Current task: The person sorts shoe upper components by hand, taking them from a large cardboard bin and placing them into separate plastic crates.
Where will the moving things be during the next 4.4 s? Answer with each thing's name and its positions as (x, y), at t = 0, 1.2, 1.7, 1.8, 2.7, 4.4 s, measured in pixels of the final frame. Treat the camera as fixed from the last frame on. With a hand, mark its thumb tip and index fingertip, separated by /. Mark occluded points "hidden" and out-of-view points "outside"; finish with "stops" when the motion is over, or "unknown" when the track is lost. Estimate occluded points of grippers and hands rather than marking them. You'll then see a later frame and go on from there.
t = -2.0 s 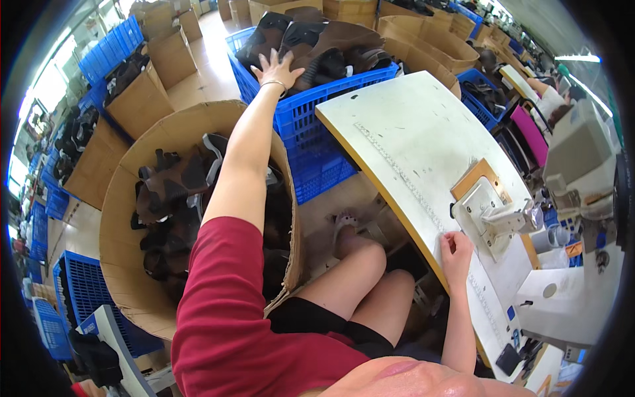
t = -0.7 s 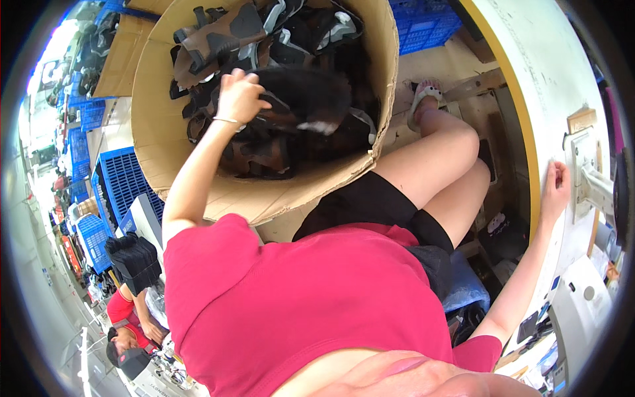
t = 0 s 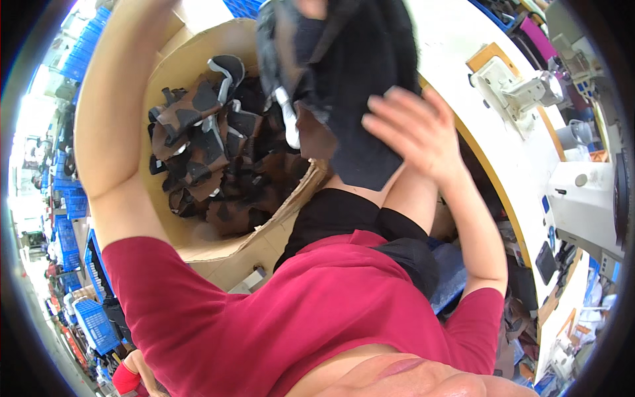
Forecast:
brown and black boot upper: (332, 84) (406, 199) (417, 195) (419, 194) (418, 194) hidden
left hand: (313, 4)/outside (405, 208)/(427, 216) (415, 203)/(452, 182) (411, 198)/(451, 181) (416, 205)/(446, 172) (256, 96)/(263, 95)
right hand: (394, 137)/(373, 114) (408, 258)/(413, 242) (433, 237)/(433, 237) (438, 231)/(437, 231) (447, 217)/(445, 220) (512, 396)/outside

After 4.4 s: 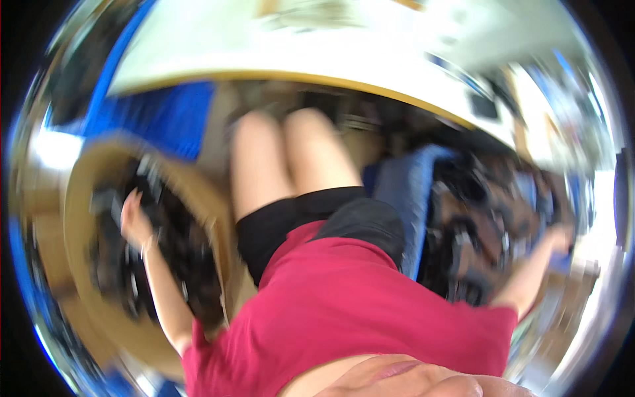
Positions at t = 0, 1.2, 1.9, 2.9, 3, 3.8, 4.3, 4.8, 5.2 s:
brown and black boot upper: hidden (104, 233) (227, 193) (287, 162) (288, 163) (281, 162) (286, 158) (174, 172) hidden
left hand: (135, 199)/(139, 193) (107, 249)/(102, 256) (187, 232)/(184, 213) (244, 167)/(247, 163) (250, 175)/(247, 165) (253, 177)/(256, 167) (252, 176)/(252, 175) (150, 205)/(155, 196) unknown
right hand: (556, 229)/(559, 231) (449, 104)/(437, 98) (276, 175)/(266, 151) (294, 208)/(298, 195) (289, 191)/(298, 180) (291, 174)/(304, 165) (293, 172)/(301, 153) (267, 94)/(276, 90) (197, 71)/(200, 64)

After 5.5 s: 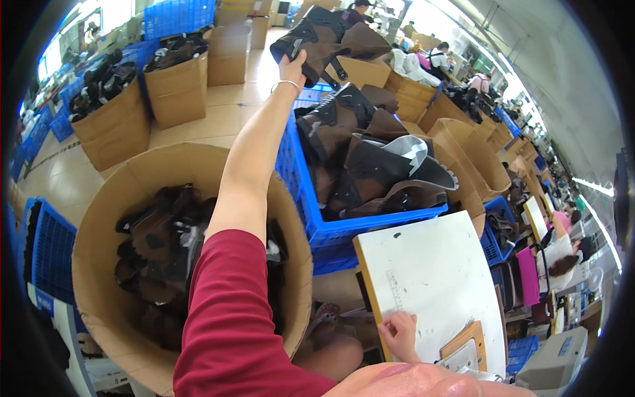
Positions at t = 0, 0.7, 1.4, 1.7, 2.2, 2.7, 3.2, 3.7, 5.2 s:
brown and black boot upper: hidden hidden hidden hidden (165, 227) (277, 395) outside (334, 396) outside
left hand: (303, 48)/(296, 43) (292, 98)/(291, 98) (217, 293)/(208, 282) (161, 215)/(155, 202) (170, 225)/(168, 222) (232, 391)/outside outside outside/(276, 395) outside/(296, 396)
right hand: (378, 326)/(385, 328) (376, 333)/(385, 335) (392, 310)/(397, 314) (396, 314)/(399, 317) (392, 308)/(395, 311) outside/(365, 385) outside outside outside

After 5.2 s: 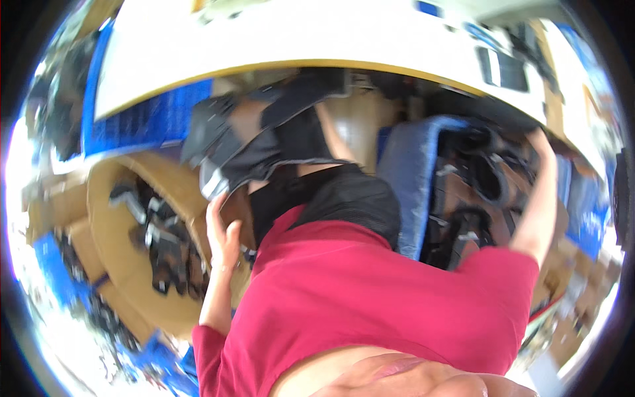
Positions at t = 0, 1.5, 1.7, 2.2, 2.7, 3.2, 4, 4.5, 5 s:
brown and black boot upper: (258, 134) (249, 149) (250, 146) (247, 149) (245, 150) (256, 148) (253, 146) (249, 157) (98, 94)
large round cardboard bin: (164, 238) (164, 238) (164, 238) (164, 238) (164, 238) (164, 238) (164, 238) (164, 238) (174, 252)
left hand: (237, 220)/(221, 195) (257, 143)/(257, 90) (255, 147)/(257, 96) (253, 143)/(253, 100) (262, 145)/(259, 102) (262, 143)/(256, 99) (258, 156)/(255, 99) (166, 165)/(158, 146) (225, 268)/(221, 270)
right hand: (526, 127)/(525, 116) (304, 134)/(303, 133) (310, 130)/(311, 137) (304, 130)/(313, 137) (295, 167)/(307, 164) (312, 135)/(323, 141) (308, 129)/(318, 134) (311, 117)/(303, 115) (175, 42)/(167, 49)

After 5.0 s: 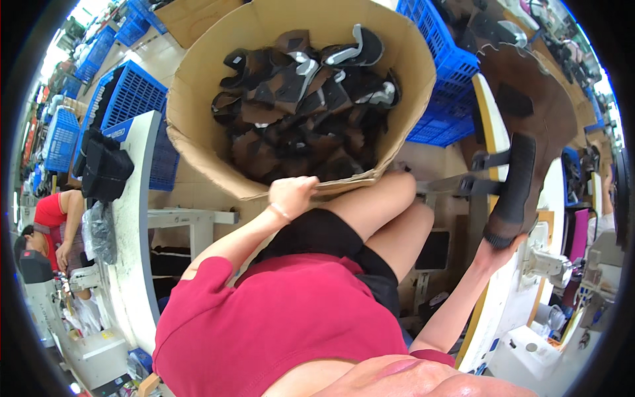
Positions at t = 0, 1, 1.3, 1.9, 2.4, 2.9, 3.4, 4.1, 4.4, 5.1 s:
brown and black boot upper: (521, 144) (515, 176) (517, 172) (479, 19) outside outside (423, 2) outside outside outside
brown and black boot upper: hidden (465, 42) (465, 42) (465, 42) (465, 42) (465, 42) (473, 51) (511, 26) (502, 32) (509, 29)
large round cardboard bin: (300, 99) (283, 60) stops
left hand: (315, 192)/(312, 186) (384, 208)/(383, 206) (378, 155)/(374, 151) (432, 18)/(412, 12) outside/(436, 0) outside (412, 17)/(418, 21) (431, 0)/outside outside outside/(376, 0)
right hand: (526, 237)/(521, 215) (517, 227)/(514, 224) (530, 236)/(522, 233) (495, 63)/(495, 64) (464, 5)/(465, 2) outside/(452, 1) (473, 51)/(480, 66) (509, 40)/(515, 48) (499, 48)/(503, 54) (446, 22)/(447, 27)

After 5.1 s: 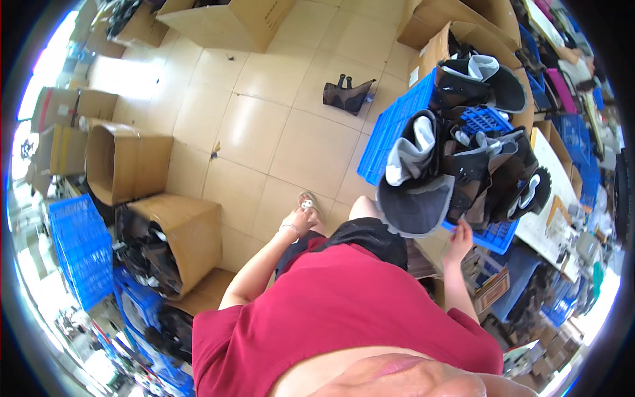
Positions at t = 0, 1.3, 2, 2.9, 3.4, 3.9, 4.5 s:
brown and black boot upper: (347, 96) (333, 84) (340, 21) (503, 105) (442, 113) (433, 109) (433, 109)
brown and black boot upper: (474, 171) (474, 171) (474, 171) (474, 171) (474, 171) (474, 171) (495, 170)
left hand: (316, 222)/(310, 212) (318, 79)/(315, 83) (292, 52)/(291, 44) (498, 124)/(511, 129) (405, 76)/(414, 64) (385, 63)/(392, 53) (461, 247)/(475, 235)
right hand: (459, 224)/(458, 218) (296, 134)/(310, 123) (332, 74)/(363, 82) (525, 129)/(539, 124) (441, 146)/(455, 135) (450, 174)/(466, 166) (486, 198)/(495, 194)

